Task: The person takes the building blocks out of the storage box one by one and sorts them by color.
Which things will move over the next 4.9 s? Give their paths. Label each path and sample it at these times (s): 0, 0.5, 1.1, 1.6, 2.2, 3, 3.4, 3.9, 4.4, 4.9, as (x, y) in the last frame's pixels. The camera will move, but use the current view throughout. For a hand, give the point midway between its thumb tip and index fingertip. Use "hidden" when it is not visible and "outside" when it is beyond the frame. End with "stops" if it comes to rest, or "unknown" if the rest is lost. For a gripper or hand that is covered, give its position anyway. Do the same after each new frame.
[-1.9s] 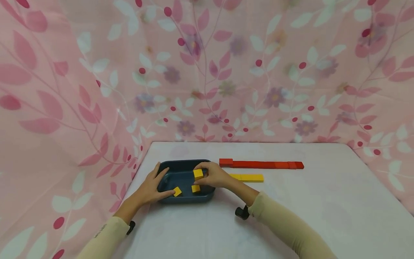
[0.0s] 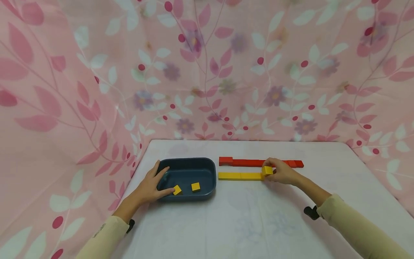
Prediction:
right hand: (263, 174) (266, 178) (265, 178) (264, 178) (263, 178) (262, 177) (264, 171) (259, 158) (236, 159) (215, 165)

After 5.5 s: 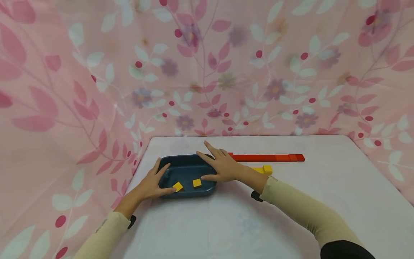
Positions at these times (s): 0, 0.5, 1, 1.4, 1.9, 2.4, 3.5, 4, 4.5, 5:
yellow cube block: (178, 187) (178, 187) (178, 187) (178, 187) (178, 187) (178, 183) (180, 176) (179, 173) (180, 172) (188, 175)
right hand: (198, 167) (184, 172) (175, 176) (174, 180) (172, 184) (174, 186) (175, 179) (173, 178) (175, 177) (184, 179)

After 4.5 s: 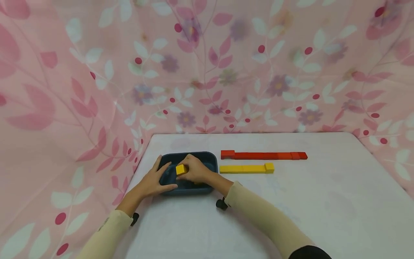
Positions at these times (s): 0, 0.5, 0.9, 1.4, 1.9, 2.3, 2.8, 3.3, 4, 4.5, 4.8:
yellow cube block: (180, 170) (189, 173) (202, 169) (241, 164) (270, 156) (283, 161) (280, 166) (277, 167) stops
right hand: (175, 175) (184, 177) (197, 175) (235, 169) (265, 159) (279, 163) (275, 170) (273, 170) (274, 169) (274, 155) (266, 157)

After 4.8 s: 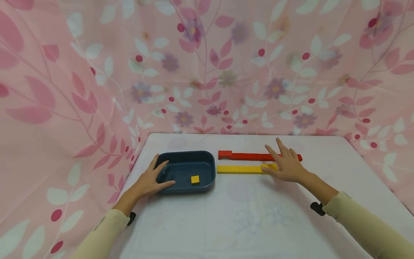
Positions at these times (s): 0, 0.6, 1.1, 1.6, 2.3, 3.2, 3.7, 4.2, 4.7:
yellow cube block: (195, 180) (195, 180) (195, 180) (195, 180) (195, 180) (191, 178) (188, 171) (190, 166) (215, 157)
right hand: (263, 157) (243, 161) (217, 166) (201, 169) (188, 179) (186, 181) (183, 174) (185, 169) (210, 160)

